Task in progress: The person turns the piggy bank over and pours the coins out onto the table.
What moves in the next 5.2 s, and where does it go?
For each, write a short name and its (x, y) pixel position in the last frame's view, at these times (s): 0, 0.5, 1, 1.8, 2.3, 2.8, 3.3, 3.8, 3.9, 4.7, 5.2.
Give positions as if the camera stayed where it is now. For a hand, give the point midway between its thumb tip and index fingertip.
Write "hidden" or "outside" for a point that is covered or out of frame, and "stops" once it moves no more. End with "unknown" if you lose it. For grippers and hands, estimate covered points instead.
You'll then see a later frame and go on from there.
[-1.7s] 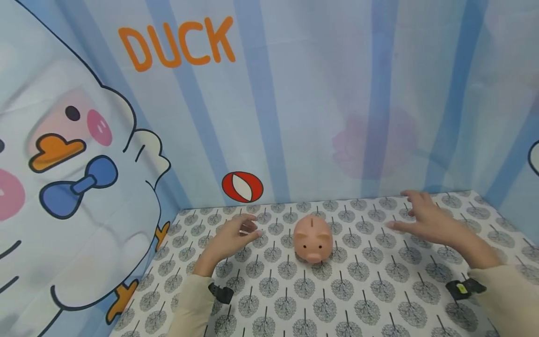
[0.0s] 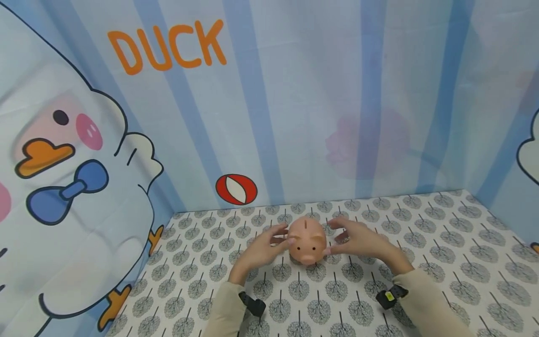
left hand: (290, 226) (294, 230) (295, 230) (294, 229) (298, 229) (296, 228) (301, 233) (298, 231) (298, 230) (298, 227) (303, 233)

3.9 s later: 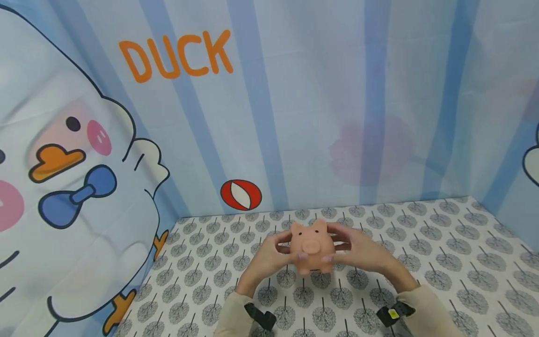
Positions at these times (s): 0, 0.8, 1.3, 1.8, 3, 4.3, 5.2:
pink piggy bank: (312, 248) (315, 248) (320, 250) (319, 252) (316, 244) (317, 246) (321, 256)
black round stopper: hidden (317, 269) (321, 264) (321, 262) (316, 249) (319, 241) (319, 244)
left hand: (302, 236) (303, 232) (308, 238) (308, 239) (303, 235) (310, 238) (310, 245)
right hand: (316, 235) (318, 235) (322, 232) (326, 230) (321, 234) (324, 237) (320, 243)

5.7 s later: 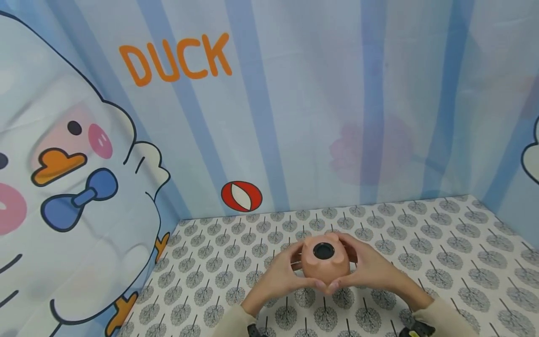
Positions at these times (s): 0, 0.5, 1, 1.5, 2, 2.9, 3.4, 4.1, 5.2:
black round stopper: (323, 251) (326, 255) (325, 255) (322, 254) (325, 257) (324, 258) (326, 257) (341, 244) (395, 227)
right hand: (322, 250) (324, 247) (324, 242) (322, 250) (328, 251) (322, 251) (323, 250) (335, 239) (385, 224)

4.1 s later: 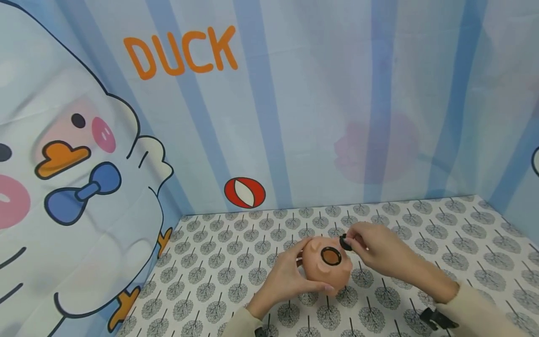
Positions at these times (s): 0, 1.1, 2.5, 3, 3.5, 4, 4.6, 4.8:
black round stopper: (346, 242) (401, 226) (441, 244) stops
right hand: (339, 238) (390, 223) (431, 238) unknown

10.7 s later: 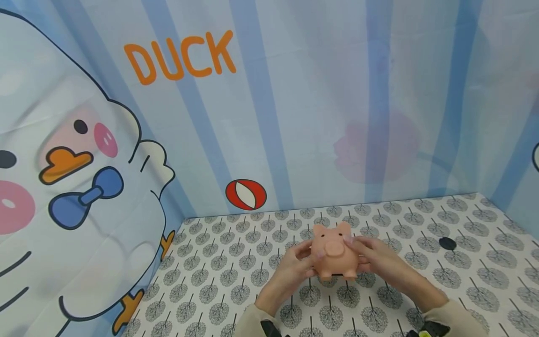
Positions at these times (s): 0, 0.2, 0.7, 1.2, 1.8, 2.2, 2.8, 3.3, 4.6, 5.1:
pink piggy bank: (334, 252) (333, 256) (332, 257) (333, 257) (333, 256) (333, 253) (331, 251) (328, 245) (328, 238) (328, 239)
left hand: (319, 238) (315, 236) (322, 243) (321, 242) (321, 243) (322, 242) (319, 242) (317, 239) (315, 225) (316, 228)
right hand: (339, 235) (338, 237) (337, 236) (337, 237) (336, 242) (335, 240) (333, 240) (332, 238) (330, 224) (329, 227)

